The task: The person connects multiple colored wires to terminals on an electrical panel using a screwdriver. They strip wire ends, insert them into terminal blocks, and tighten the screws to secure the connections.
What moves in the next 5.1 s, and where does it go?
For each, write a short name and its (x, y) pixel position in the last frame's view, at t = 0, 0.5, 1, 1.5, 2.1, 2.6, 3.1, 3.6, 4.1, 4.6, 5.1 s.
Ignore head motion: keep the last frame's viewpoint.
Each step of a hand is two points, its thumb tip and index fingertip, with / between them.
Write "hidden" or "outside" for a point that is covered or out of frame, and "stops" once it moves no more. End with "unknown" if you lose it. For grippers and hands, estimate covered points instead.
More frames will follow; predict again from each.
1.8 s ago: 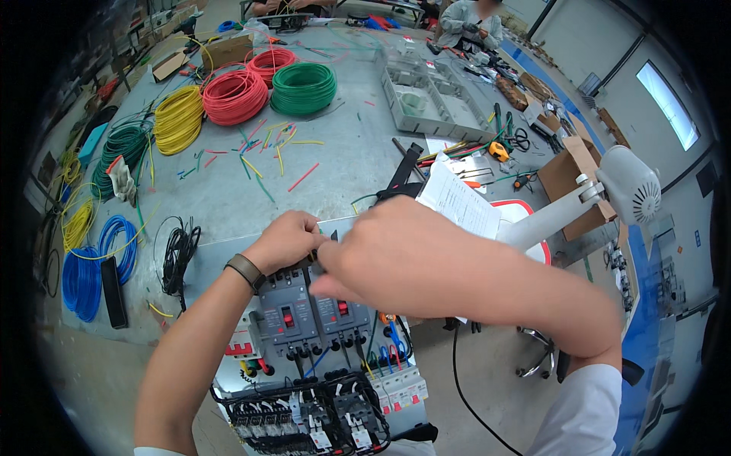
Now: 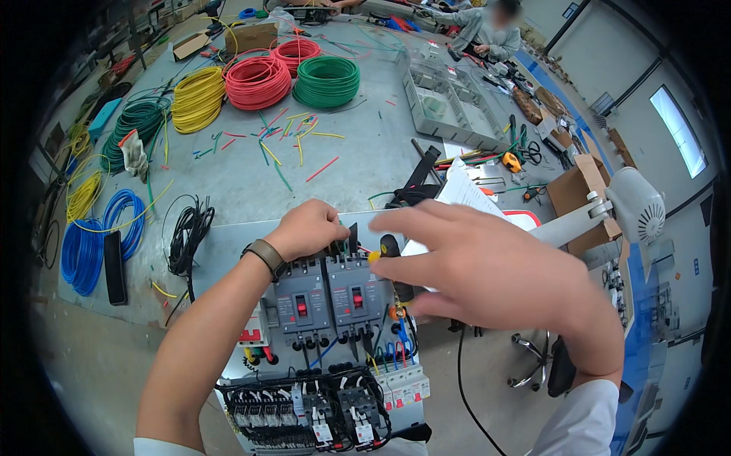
yellow and black T-handle hex key: (392, 262) (384, 251) (391, 265) (387, 246) (384, 266) (383, 245) (369, 256) (364, 254) (361, 240) (359, 285) (375, 253)
right hand: (409, 304)/(389, 266) (392, 267)/(373, 220) (403, 297)/(387, 269) (370, 237)/(367, 204) (395, 285)/(388, 257) (368, 221)/(378, 203) (381, 265)/(376, 238) (363, 245)/(365, 220) (379, 255)/(379, 221) (382, 276)/(364, 247) (391, 262)/(378, 217)

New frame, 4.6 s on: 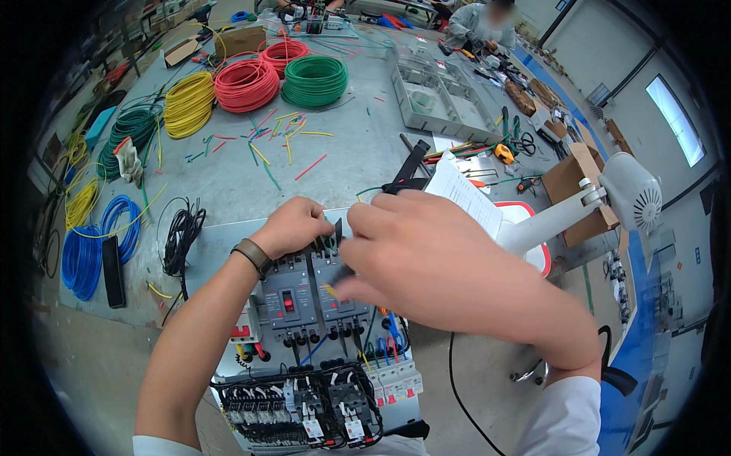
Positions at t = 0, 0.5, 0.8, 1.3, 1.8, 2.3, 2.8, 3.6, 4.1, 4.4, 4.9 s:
yellow and black T-handle hex key: (340, 278) (355, 246) (351, 250) (328, 223) (343, 263) (339, 258) (337, 251) (366, 245) (340, 243) hidden hidden
left hand: (331, 228)/(317, 235) (333, 229)/(319, 236) (332, 229)/(319, 237) (333, 225)/(325, 229) (332, 228)/(320, 234) (329, 231)/(319, 233) (337, 244)/(316, 240) (338, 245)/(319, 244) (336, 241)/(318, 241) (339, 238)/(325, 237) (341, 244)/(326, 240)
right hand: (363, 269)/(345, 240) (371, 254)/(356, 210) (376, 283)/(364, 265) (331, 235)/(323, 201) (375, 254)/(372, 239) (342, 280)/(347, 238) (328, 266)/(350, 246) (366, 258)/(371, 244) (375, 256)/(376, 250) (370, 263)/(372, 260) (378, 255)/(387, 249)

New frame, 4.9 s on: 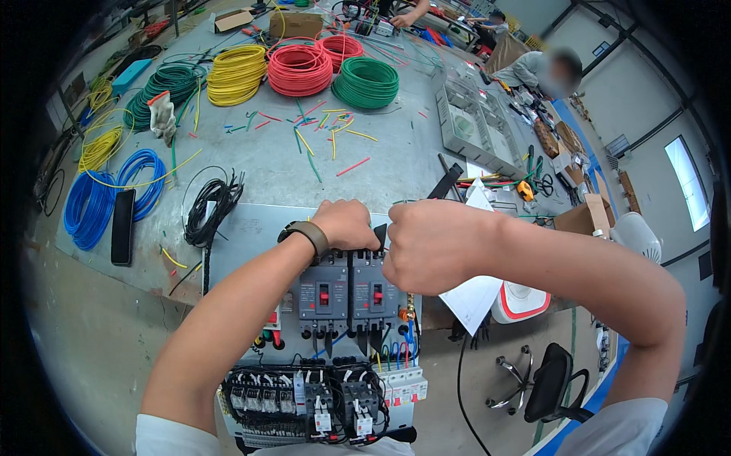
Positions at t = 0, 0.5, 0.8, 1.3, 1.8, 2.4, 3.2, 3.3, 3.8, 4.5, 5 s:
yellow and black T-handle hex key: hidden hidden hidden (386, 252) hidden hidden hidden hidden hidden hidden (399, 241)
left hand: (371, 247)/(355, 240) (373, 248)/(356, 243) (371, 245)/(355, 240) (372, 250)/(356, 242) (375, 243)/(359, 235) (374, 249)/(358, 242) (373, 248)/(356, 242) (372, 249)/(356, 243) (369, 245)/(354, 242) (362, 241)/(350, 237) (384, 219)/(379, 236)
right hand: (418, 264)/(427, 260) (405, 272)/(411, 266) (393, 261)/(406, 263) (411, 267)/(425, 260) (414, 265)/(418, 263) (423, 259)/(424, 252) (405, 276)/(414, 264) (405, 276)/(413, 266) (402, 273)/(411, 268) (394, 264)/(399, 257) (404, 232)/(409, 224)

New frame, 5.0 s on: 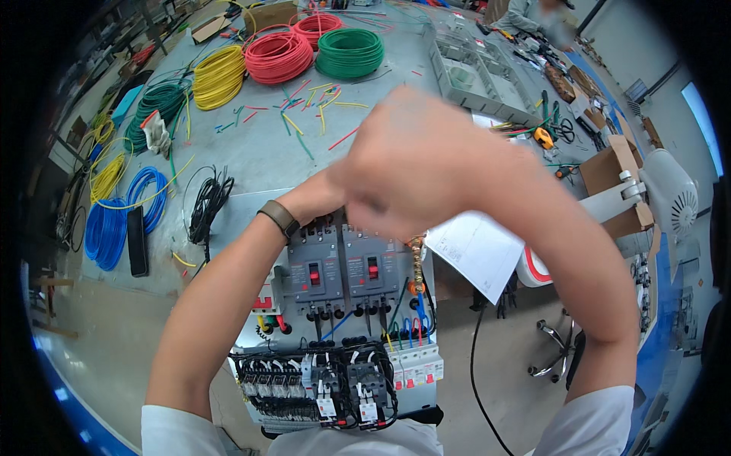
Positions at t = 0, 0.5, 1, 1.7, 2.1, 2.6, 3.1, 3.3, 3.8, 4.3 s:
yellow and black T-handle hex key: (372, 205) (402, 118) (375, 154) (374, 155) (383, 150) (427, 171) (409, 292) (405, 293) (399, 301) (406, 298)
left hand: (376, 184)/(377, 203) (358, 187)/(356, 190) (357, 197)/(354, 196) (357, 196)/(340, 203) (357, 194)/(343, 204) (367, 212)/(377, 204) (366, 210)/(371, 205) (372, 196)/(374, 195) (368, 195)/(373, 195) (364, 221)/(376, 209)
right hand: (375, 194)/(382, 183) (412, 110)/(396, 114) (369, 160)/(367, 147) (369, 161)/(366, 147) (374, 154)/(372, 142) (423, 182)/(430, 157) (401, 305)/(414, 271) (395, 311)/(409, 279) (392, 330)/(399, 289) (404, 328)/(409, 285)

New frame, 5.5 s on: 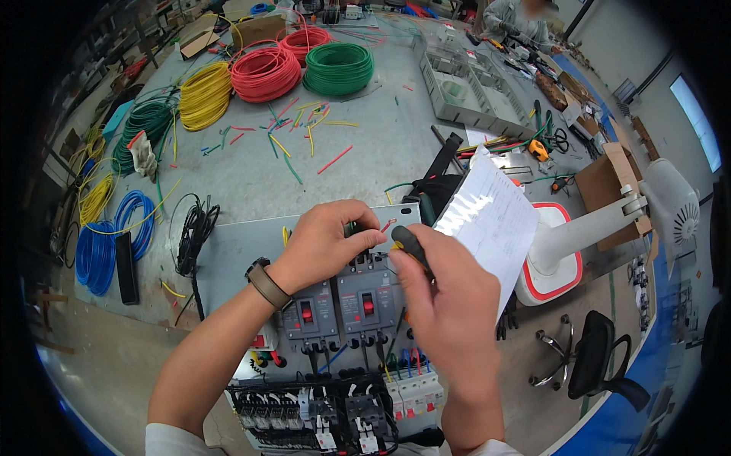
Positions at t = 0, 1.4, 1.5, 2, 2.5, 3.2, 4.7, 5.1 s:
yellow and black T-handle hex key: (405, 245) (398, 262) (400, 261) (371, 273) (402, 260) (421, 237) (404, 241) (392, 245)
left hand: (377, 233)/(371, 232) (378, 269)/(385, 254) (382, 268)/(381, 258) (379, 263)/(382, 253) (391, 262)/(380, 254) (386, 260)/(387, 245) stops
right hand: (396, 260)/(407, 235) (398, 274)/(392, 256) (406, 274)/(394, 255) (349, 262)/(362, 265) (420, 276)/(438, 249) (390, 251)/(391, 236) (390, 251)/(397, 247) (381, 257)/(389, 245)

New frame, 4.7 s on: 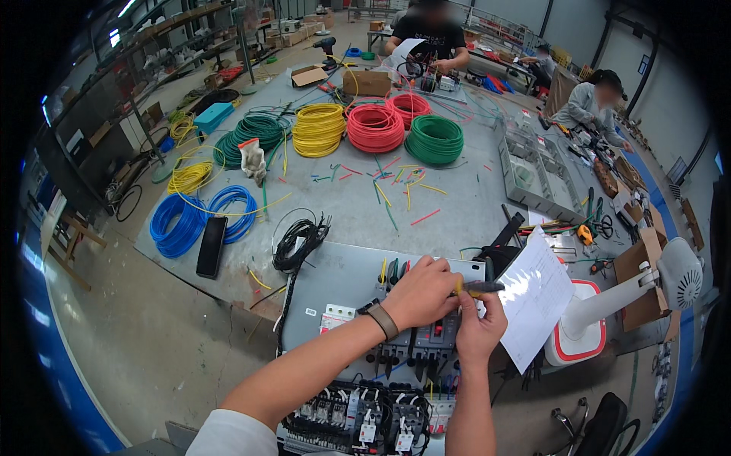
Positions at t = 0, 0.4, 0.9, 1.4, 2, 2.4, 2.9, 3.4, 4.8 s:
yellow and black T-handle hex key: (472, 287) (463, 289) (468, 302) (483, 295) (482, 292) (479, 296) (476, 293) (472, 290) (555, 330)
left hand: (454, 300)/(454, 289) (454, 301)/(457, 289) (453, 302)/(458, 290) (454, 301)/(456, 291) (455, 301)/(456, 290) (454, 301)/(455, 290) (455, 300)/(456, 290) (452, 298)/(452, 288) (453, 341)/(456, 319)
right hand: (460, 293)/(466, 291) (453, 295)/(460, 288) (454, 295)/(460, 285) (461, 296)/(466, 281) (461, 296)/(464, 283) (461, 295)/(464, 285) (460, 294)/(464, 284) (457, 294)/(458, 285) (498, 324)/(479, 321)

